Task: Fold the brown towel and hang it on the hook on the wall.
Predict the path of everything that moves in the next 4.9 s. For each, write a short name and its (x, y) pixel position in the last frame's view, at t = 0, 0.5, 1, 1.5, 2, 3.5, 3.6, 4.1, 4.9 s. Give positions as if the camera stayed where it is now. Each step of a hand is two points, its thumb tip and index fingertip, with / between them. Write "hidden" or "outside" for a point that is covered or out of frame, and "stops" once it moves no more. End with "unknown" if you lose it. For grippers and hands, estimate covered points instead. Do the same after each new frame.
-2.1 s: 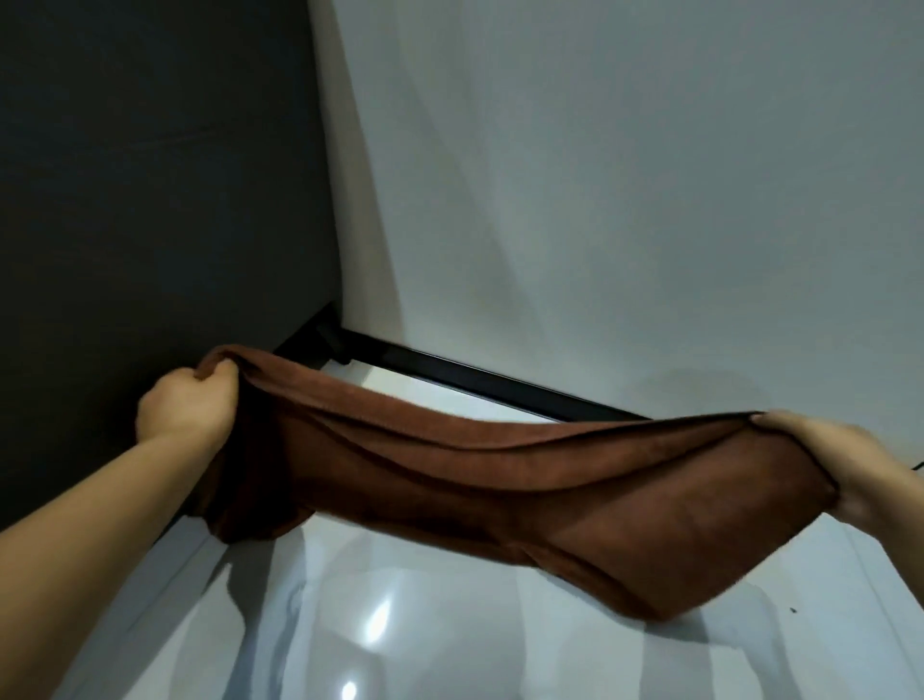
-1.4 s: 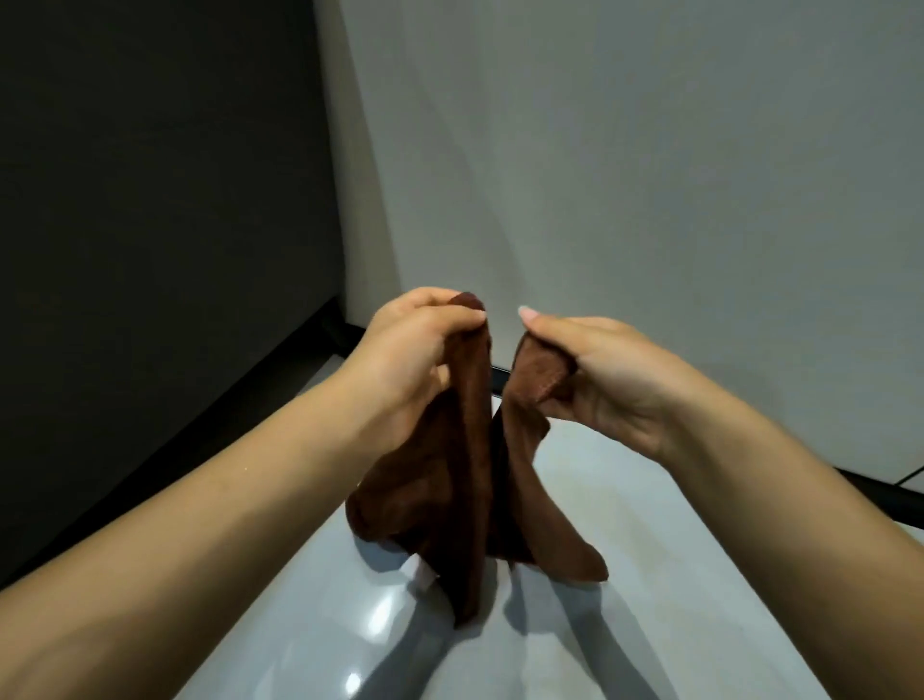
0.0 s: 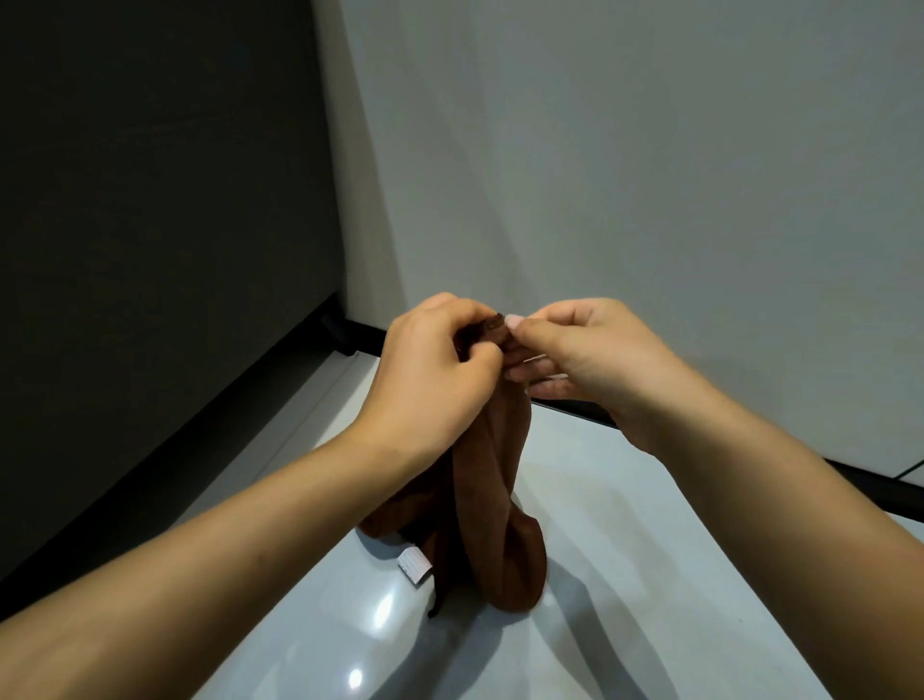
brown towel: (476, 483) (428, 473) (436, 437) hidden hidden (449, 395) (449, 394) (449, 413) (536, 473)
left hand: (483, 336)/(509, 325) (437, 275)/(463, 277) (423, 197)/(468, 187) unknown
right hand: (497, 315)/(498, 342) (436, 351)/(459, 345) (401, 580)/(452, 592) unknown

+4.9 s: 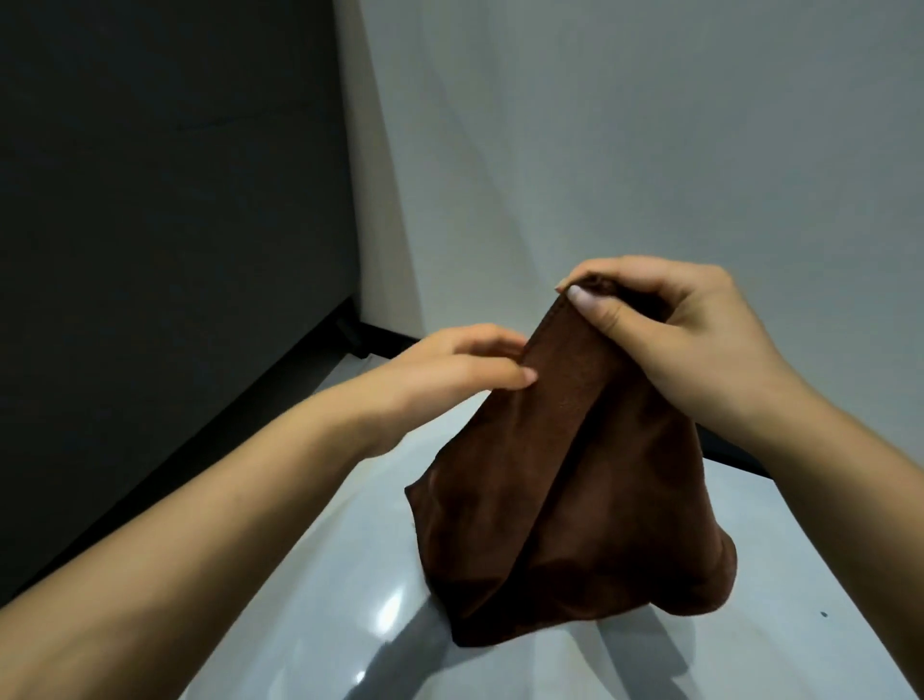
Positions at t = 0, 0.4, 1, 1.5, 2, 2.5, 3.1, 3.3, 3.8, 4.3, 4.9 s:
brown towel: (570, 483) (570, 473) (474, 413) (467, 422) (507, 378) (540, 412) (545, 437) (543, 434) (487, 447) (448, 418) (439, 413)
left hand: (541, 381)/(550, 362) (565, 306)/(569, 337) (448, 201)/(469, 222) (313, 206)/(339, 223) (319, 288)/(342, 306) (434, 406)/(404, 365) (492, 422)/(514, 413) (518, 387)/(486, 414) (432, 312)/(384, 345) (439, 290)/(380, 311) (429, 286)/(374, 301)
right hand: (559, 292)/(553, 296) (566, 285)/(552, 302) (544, 455)/(544, 460) (657, 376)/(651, 390) (701, 280)/(690, 275) (632, 268)/(628, 278) (587, 297)/(578, 314) (615, 290)/(604, 304) (634, 338)/(641, 331) (638, 381)/(660, 374) (633, 386)/(687, 383)

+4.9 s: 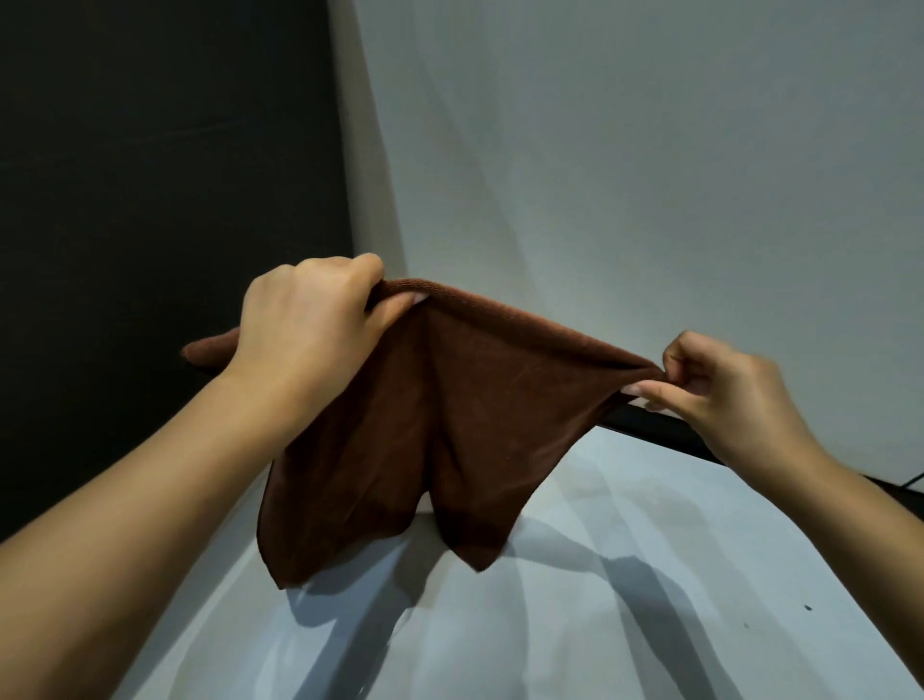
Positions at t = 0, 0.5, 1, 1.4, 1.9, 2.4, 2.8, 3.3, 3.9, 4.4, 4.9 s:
brown towel: (430, 411) (434, 435) (479, 432) (510, 425) (551, 455) (557, 418) outside hidden hidden hidden hidden
left hand: (420, 286)/(366, 301) (477, 300)/(415, 320) (500, 287)/(426, 302) (474, 288)/(460, 298) (529, 361)/(487, 366) (477, 356)/(478, 349) outside unknown
right hand: (620, 384)/(673, 382) (518, 352)/(540, 303) (524, 310)/(583, 354) (525, 295)/(579, 317) (571, 358)/(617, 367) (584, 342)/(625, 352) outside unknown

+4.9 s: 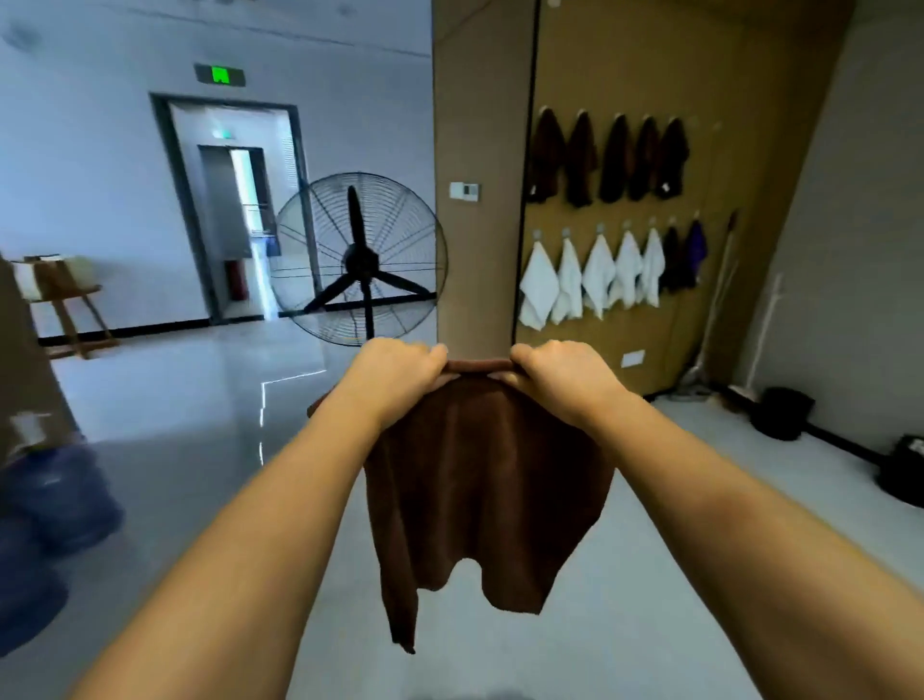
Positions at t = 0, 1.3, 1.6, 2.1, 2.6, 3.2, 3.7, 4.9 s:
brown towel: (476, 476) (629, 346) (695, 303) (706, 306) (699, 269) (736, 263) (733, 247) (708, 205)
left hand: (465, 363)/(438, 345) (634, 274)/(620, 265) (692, 248)/(672, 246) (711, 254)/(700, 250) (705, 237)/(697, 234) (727, 234)/(719, 228) (722, 231)/(718, 223) (712, 172)/(703, 167)
right hand: (489, 367)/(518, 357) (651, 272)/(668, 273) (715, 242)/(729, 244) (721, 257)/(732, 259) (711, 238)/(720, 241) (744, 223)/(753, 223) (741, 219)/(746, 220) (716, 174)/(720, 173)

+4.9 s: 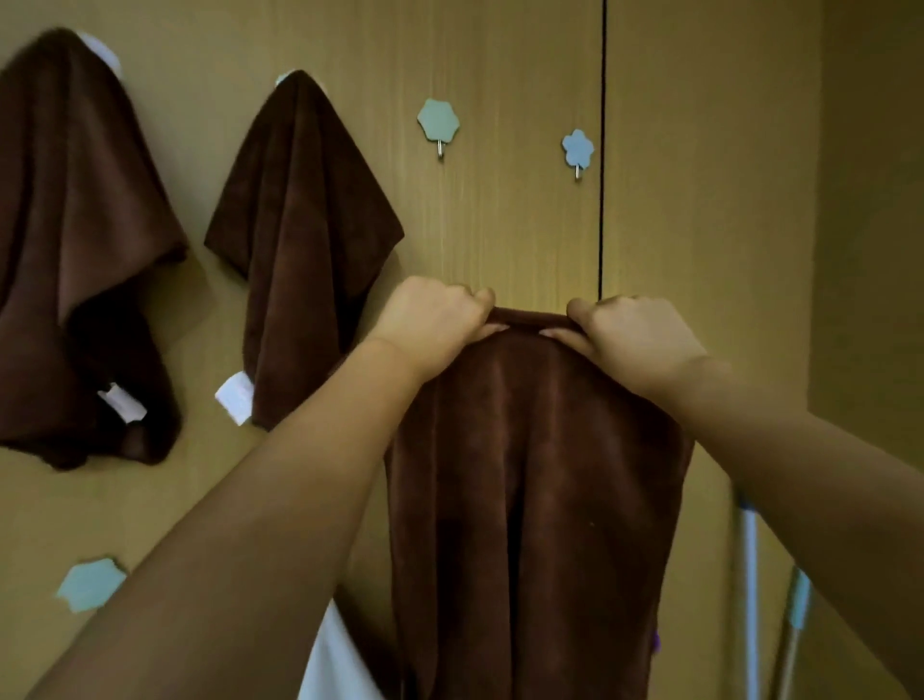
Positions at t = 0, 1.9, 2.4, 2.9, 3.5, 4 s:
brown towel: (527, 498) hidden hidden hidden (459, 324) (454, 325)

